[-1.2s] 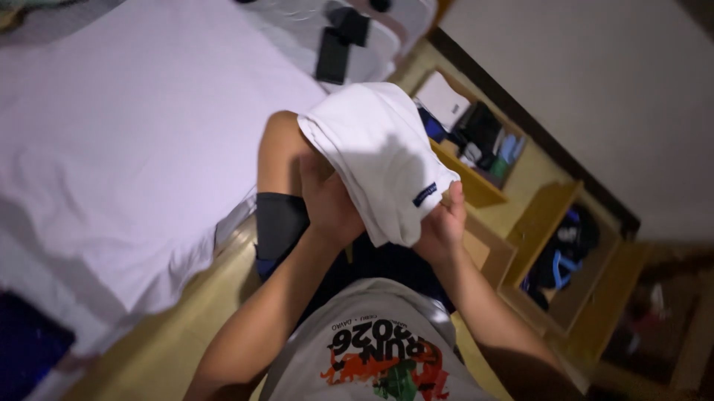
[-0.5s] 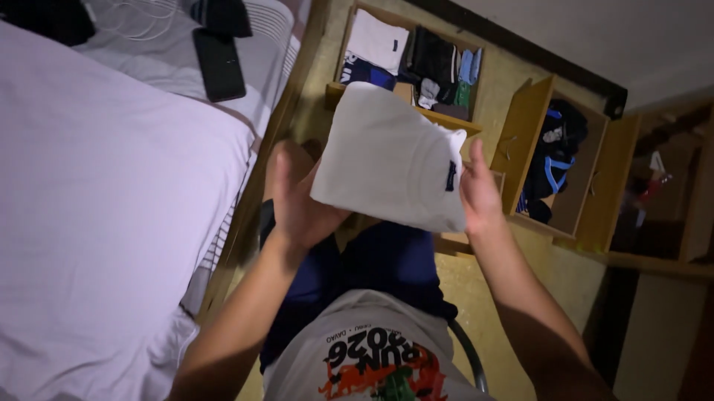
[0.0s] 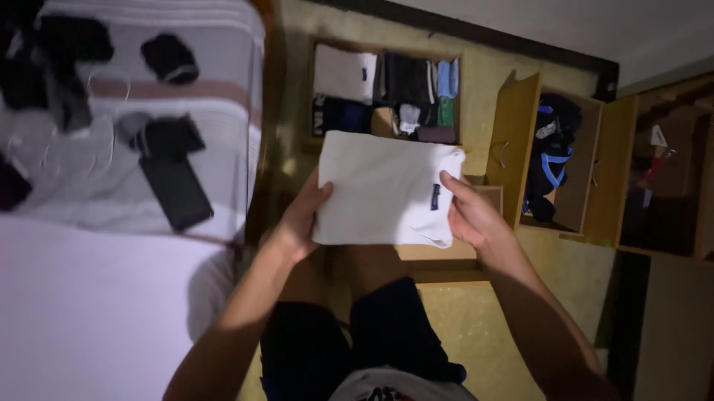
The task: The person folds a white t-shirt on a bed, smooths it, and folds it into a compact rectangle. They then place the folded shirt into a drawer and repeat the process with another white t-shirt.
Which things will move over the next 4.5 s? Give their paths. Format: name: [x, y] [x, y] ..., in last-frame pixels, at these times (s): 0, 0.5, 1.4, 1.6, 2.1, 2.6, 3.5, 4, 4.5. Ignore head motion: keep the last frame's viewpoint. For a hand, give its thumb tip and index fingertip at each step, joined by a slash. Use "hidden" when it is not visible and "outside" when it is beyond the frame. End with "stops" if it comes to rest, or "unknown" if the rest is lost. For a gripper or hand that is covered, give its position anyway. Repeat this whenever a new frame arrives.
folded white t-shirt with dark label: [386, 189] [414, 154] [388, 64] [376, 52] [363, 42] [352, 34] [419, 109] stops
left hand: [333, 181]/[330, 157] [358, 151]/[350, 132] [356, 90]/[343, 85] [348, 82]/[335, 79] [342, 67]/[327, 68] [340, 71]/[322, 53] [367, 93]/[345, 54] [380, 127]/[359, 95] [361, 166]/[336, 108]
right hand: [445, 172]/[427, 167] [440, 184]/[452, 146] [411, 92]/[417, 76] [393, 78]/[402, 65] [384, 66]/[385, 53] [378, 58]/[385, 31] [371, 80]/[373, 49] [381, 111]/[389, 74] [390, 147]/[415, 87]

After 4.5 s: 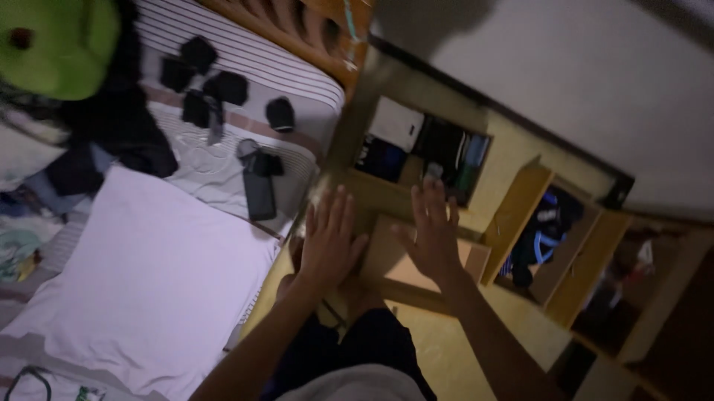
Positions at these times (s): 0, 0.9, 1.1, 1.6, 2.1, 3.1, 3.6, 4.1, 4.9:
plain white t-shirt: [151, 284] [151, 284] [151, 284] [151, 284] [151, 284] [151, 284] [151, 284] [151, 284] [201, 278]
left hand: [367, 238]/[352, 194] outside/[153, 388] outside outside outside outside outside outside outside
right hand: [390, 227]/[412, 185] outside outside outside outside outside outside/[197, 372] [262, 371]/[245, 341] [352, 222]/[364, 202]

